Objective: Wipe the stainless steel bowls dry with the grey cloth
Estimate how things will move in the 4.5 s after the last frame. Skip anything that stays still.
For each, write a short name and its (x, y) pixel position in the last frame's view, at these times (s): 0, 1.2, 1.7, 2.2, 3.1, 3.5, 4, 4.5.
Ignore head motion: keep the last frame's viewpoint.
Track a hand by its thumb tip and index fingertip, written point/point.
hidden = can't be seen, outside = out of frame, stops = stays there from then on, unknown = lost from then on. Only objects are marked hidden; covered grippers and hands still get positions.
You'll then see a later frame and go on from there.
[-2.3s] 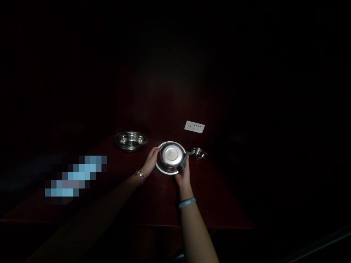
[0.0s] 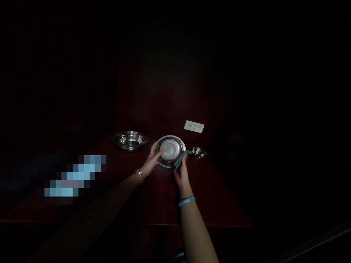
stainless steel bowl: (171, 151) (174, 154) (171, 152) (172, 158) (172, 156) (171, 157) (172, 154) (172, 158)
left hand: (164, 148)/(160, 141) (167, 150)/(164, 146) (166, 148)/(162, 142) (170, 154)/(167, 144) (168, 152)/(166, 143) (168, 151)/(165, 145) (169, 152)/(165, 143) (170, 157)/(166, 145)

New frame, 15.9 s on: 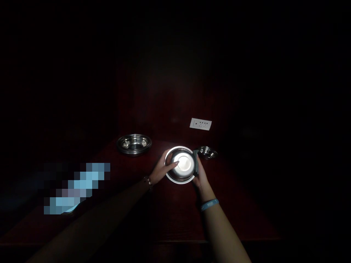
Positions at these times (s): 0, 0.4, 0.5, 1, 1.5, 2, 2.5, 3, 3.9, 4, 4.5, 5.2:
stainless steel bowl: (181, 164) (181, 159) (182, 158) (180, 159) (181, 159) (181, 160) (181, 164) (182, 160) (181, 155) (181, 156) (183, 159) (180, 152)

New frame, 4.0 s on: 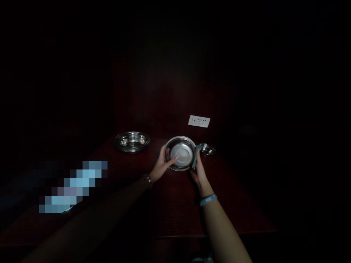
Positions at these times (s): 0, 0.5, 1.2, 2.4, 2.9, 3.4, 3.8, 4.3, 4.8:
stainless steel bowl: (180, 153) (182, 156) (179, 150) (179, 159) (177, 160) stops
grey cloth: (195, 156) (195, 156) (194, 156) (194, 158) (192, 157) (191, 155) (189, 154) (186, 153) (181, 150)

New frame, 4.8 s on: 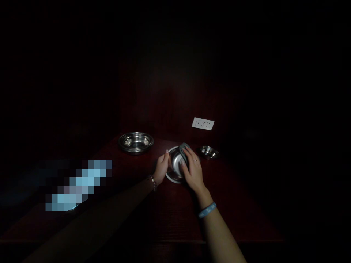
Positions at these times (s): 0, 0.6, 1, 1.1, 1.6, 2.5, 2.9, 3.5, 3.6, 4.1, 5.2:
stainless steel bowl: (178, 164) (178, 162) (177, 161) (176, 160) (173, 157) (178, 162) (179, 164) (180, 165) (179, 164) (181, 160) (175, 157)
grey cloth: (184, 153) (180, 153) (176, 153) (176, 154) (183, 153) (188, 154) (187, 155) (183, 156) (182, 156) (176, 157) (189, 151)
left hand: (170, 148)/(168, 160) (168, 150)/(172, 154) (161, 149)/(171, 150) (160, 150)/(170, 150) (161, 150)/(168, 147) (168, 147)/(171, 156) (171, 148)/(170, 161) (171, 149)/(174, 155) (171, 149)/(175, 153) (166, 154)/(170, 153) (162, 150)/(170, 147)
right hand: (182, 161)/(181, 149) (171, 169)/(168, 155) (167, 173)/(163, 166) (169, 172)/(164, 168) (181, 162)/(175, 159) (189, 156)/(190, 147) (186, 158)/(186, 148) (180, 162)/(177, 150) (177, 164)/(173, 154) (169, 169)/(165, 163) (186, 157)/(186, 147)

